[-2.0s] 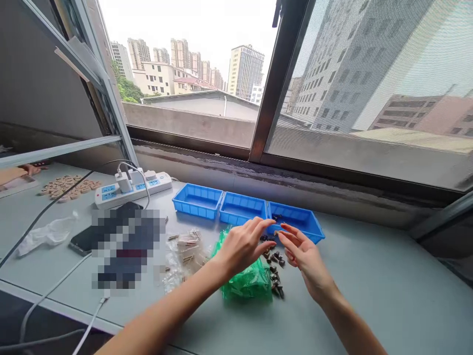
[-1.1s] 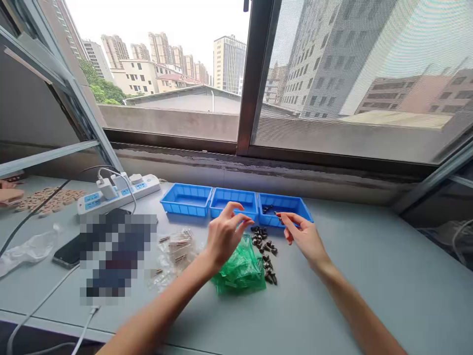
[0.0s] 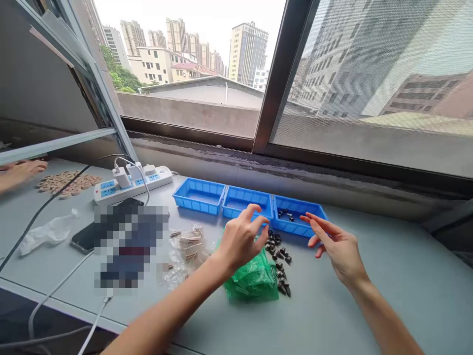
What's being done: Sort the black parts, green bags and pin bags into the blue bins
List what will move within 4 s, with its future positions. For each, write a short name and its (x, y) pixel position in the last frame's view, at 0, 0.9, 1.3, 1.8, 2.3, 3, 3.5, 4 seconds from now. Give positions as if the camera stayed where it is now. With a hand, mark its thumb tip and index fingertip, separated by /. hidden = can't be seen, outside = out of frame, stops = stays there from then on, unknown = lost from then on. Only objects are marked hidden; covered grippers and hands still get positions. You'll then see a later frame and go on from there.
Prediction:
left hand: (265, 225)/(266, 224) (264, 224)/(259, 228) (266, 226)/(261, 230) (268, 228)/(256, 229) (261, 224)/(261, 226) (263, 229)/(262, 231) (278, 236)/(273, 231) (279, 235)/(278, 231)
right hand: (308, 222)/(302, 216) (290, 238)/(281, 239) (285, 242)/(272, 239) (285, 240)/(272, 236) (287, 240)/(273, 236) (285, 238)/(279, 239) (283, 233)/(279, 230) (281, 235)/(277, 231)

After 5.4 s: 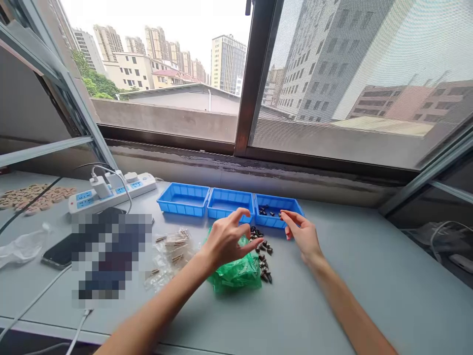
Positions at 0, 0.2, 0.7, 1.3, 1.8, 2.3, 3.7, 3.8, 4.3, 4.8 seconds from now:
small black part: hidden hidden hidden hidden (270, 248) (269, 250) (263, 231) (263, 230) (262, 225) (278, 215)
left hand: (260, 234)/(246, 236) (258, 234)/(248, 235) (252, 231)/(243, 236) (253, 230)/(245, 232) (258, 231)/(252, 224) (262, 239)/(252, 235) (265, 236)/(260, 229) (265, 235)/(258, 230) (262, 231)/(258, 222) (255, 223)/(254, 225)
right hand: (279, 212)/(278, 213) (278, 212)/(278, 212) (280, 213)/(280, 214) (284, 209)/(283, 209) (270, 244)/(269, 243) (271, 252)/(274, 255) (265, 231)/(257, 230) (263, 231)/(259, 230) (264, 228)/(259, 224) (278, 214)/(275, 214)

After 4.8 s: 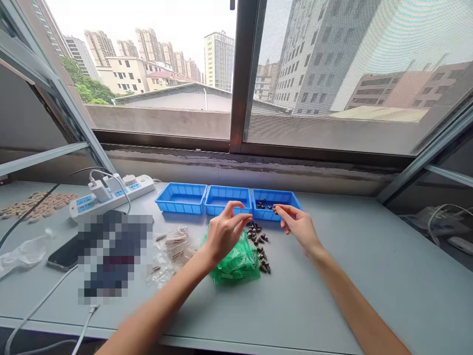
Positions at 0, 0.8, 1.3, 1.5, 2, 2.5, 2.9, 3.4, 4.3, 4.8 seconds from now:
small black part: hidden (265, 237) (265, 237) (265, 237) (264, 237) (259, 226) (257, 226) (258, 223) (273, 203) hidden
left hand: (250, 217)/(250, 219) (250, 218)/(248, 223) (248, 218)/(248, 221) (247, 220)/(246, 223) (247, 221)/(246, 224) (258, 234)/(253, 226) (259, 230)/(254, 226) (256, 225)/(255, 222) (253, 220)/(250, 223) (250, 218)/(248, 222)
right hand: (274, 207)/(271, 208) (270, 214)/(270, 212) (267, 229)/(262, 231) (270, 232)/(263, 231) (267, 238)/(262, 236) (260, 227)/(259, 226) (257, 227)/(255, 226) (258, 226)/(260, 224) (275, 207)/(275, 203) (260, 253)/(258, 245)

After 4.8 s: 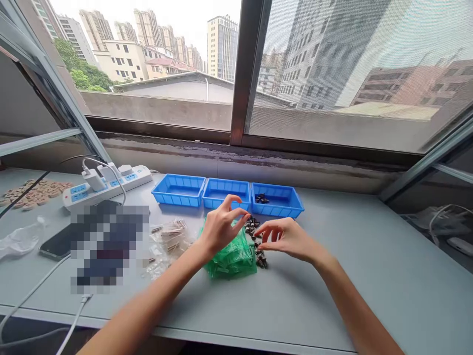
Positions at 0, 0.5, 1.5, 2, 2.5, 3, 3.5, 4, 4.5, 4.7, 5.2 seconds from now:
small black part: hidden (259, 257) (256, 226) (254, 222) (254, 220) (252, 222) (255, 219) (253, 220) (255, 217) stops
left hand: (248, 213)/(245, 217) (245, 213)/(242, 217) (255, 233)/(246, 229) (255, 226)/(250, 222) (254, 223)/(253, 219) (254, 223)/(249, 221) (253, 223)/(251, 219) (258, 227)/(250, 222) (255, 224)/(253, 217) (256, 224)/(251, 218) (254, 221)/(250, 211)
right hand: (257, 248)/(255, 241) (263, 260)/(260, 256) (256, 227)/(255, 228) (254, 222)/(252, 217) (253, 226)/(251, 217) (252, 225)/(251, 219) (255, 219)/(255, 215) (253, 220)/(251, 215) (256, 218)/(251, 211) (255, 217)/(253, 211) (256, 216)/(255, 210)

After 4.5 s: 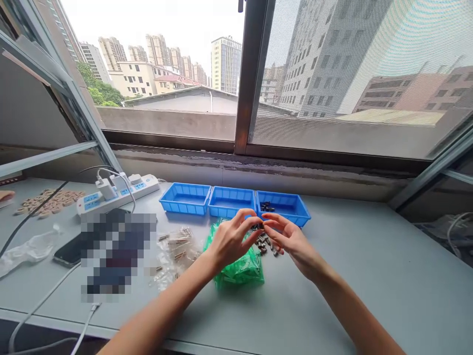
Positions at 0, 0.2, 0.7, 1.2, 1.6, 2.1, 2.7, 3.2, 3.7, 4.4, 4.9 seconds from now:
small black part: (262, 224) (262, 226) (263, 224) (285, 211) (281, 213) hidden hidden hidden hidden hidden hidden
small black part: hidden hidden (276, 253) (276, 253) (276, 253) (276, 253) (276, 253) (271, 250) (266, 231) (260, 227) (262, 223)
left hand: (262, 231)/(260, 224) (263, 231)/(258, 225) (261, 228)/(257, 218) (258, 227)/(255, 230) (264, 235)/(250, 234) (260, 230)/(250, 233) (251, 221)/(249, 225) (260, 230)/(248, 235) (264, 245)/(254, 239) (261, 231)/(259, 229) (258, 226)/(259, 223)
right hand: (263, 225)/(257, 218) (262, 224)/(259, 218) (263, 223)/(261, 218) (284, 205)/(279, 208) (281, 208)/(279, 212) (275, 212)/(277, 215) (277, 231)/(279, 238) (274, 252)/(274, 255) (268, 235)/(264, 227) (258, 229)/(256, 225) (261, 226)/(261, 221)

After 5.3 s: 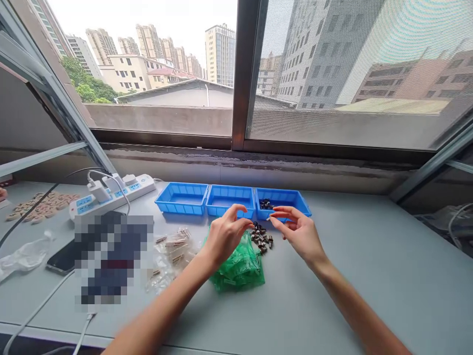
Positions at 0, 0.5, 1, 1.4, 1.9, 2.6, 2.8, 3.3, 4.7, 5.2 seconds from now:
left hand: (252, 222)/(249, 226) (253, 232)/(247, 234) (259, 233)/(251, 232) (260, 231)/(251, 231) (259, 231)/(250, 232) (255, 227)/(249, 230) (252, 226)/(252, 230) (263, 247)/(248, 238) (259, 243)/(248, 235) (258, 243)/(253, 231)
right hand: (268, 216)/(270, 211) (273, 211)/(273, 209) (269, 216)/(268, 217) (273, 214)/(274, 217) (275, 212)/(278, 215) (272, 224)/(268, 224) (275, 230)/(268, 230) (270, 247)/(266, 240) (268, 241)/(269, 242) (264, 234)/(268, 235)

